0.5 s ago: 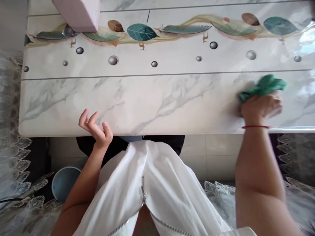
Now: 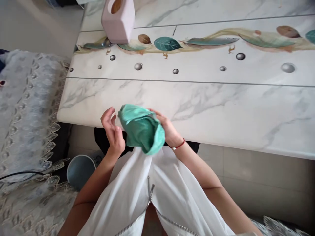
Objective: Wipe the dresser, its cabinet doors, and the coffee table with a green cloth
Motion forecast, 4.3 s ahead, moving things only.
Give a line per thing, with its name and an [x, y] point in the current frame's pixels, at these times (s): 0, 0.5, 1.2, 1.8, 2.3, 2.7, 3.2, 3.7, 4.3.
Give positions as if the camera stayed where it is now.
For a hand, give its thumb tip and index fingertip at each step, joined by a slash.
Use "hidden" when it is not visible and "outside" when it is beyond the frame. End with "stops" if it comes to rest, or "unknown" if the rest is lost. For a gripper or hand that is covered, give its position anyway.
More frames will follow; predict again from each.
green cloth: [142, 128] [167, 120] [188, 109] [173, 107] [173, 84] [178, 121] [185, 58] [144, 130] [252, 128]
left hand: [117, 127]/[113, 110] [146, 120]/[141, 114] [193, 69]/[165, 88] [175, 121]/[182, 106] [175, 78]/[174, 66] [175, 133]/[185, 117] [184, 53]/[189, 42] [139, 147]/[143, 138] [110, 113]/[103, 100]
right hand: [147, 114]/[138, 114] [188, 114]/[164, 110] [197, 99]/[218, 110] [173, 122]/[169, 109] [173, 83]/[163, 79] [185, 129]/[173, 125] [185, 53]/[180, 53] [141, 145]/[139, 143] [199, 124]/[191, 111]

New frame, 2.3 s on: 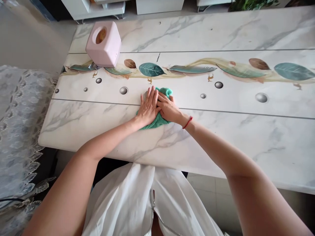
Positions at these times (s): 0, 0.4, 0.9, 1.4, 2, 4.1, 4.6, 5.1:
green cloth: [157, 108] [162, 148] [169, 83] [129, 156] [226, 168] hidden hidden [206, 129]
left hand: [159, 103]/[158, 91] [160, 160]/[167, 145] [167, 80]/[172, 70] [122, 178]/[127, 167] [89, 145]/[84, 130] [88, 151]/[82, 144] [86, 148]/[84, 140] [89, 150]/[84, 140]
right hand: [158, 108]/[149, 103] [169, 157]/[157, 152] [168, 80]/[164, 78] [126, 173]/[125, 169] [181, 155]/[173, 139] unknown

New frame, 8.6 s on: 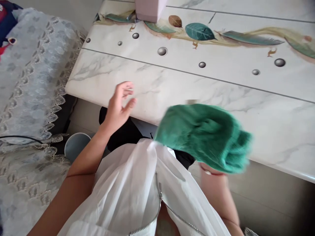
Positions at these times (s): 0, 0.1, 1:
green cloth: hidden [245, 143] [168, 112]
left hand: [139, 102]/[132, 86] [107, 106]/[103, 97] [106, 100]/[86, 93]

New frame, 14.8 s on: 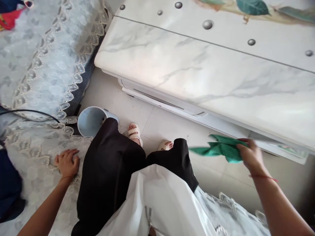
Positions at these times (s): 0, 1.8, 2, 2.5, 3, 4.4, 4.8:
green cloth: [224, 148] [278, 77] [194, 55] outside outside hidden hidden
right hand: [240, 136]/[235, 129] [254, 86]/[261, 76] [197, 63]/[186, 57] outside outside unknown

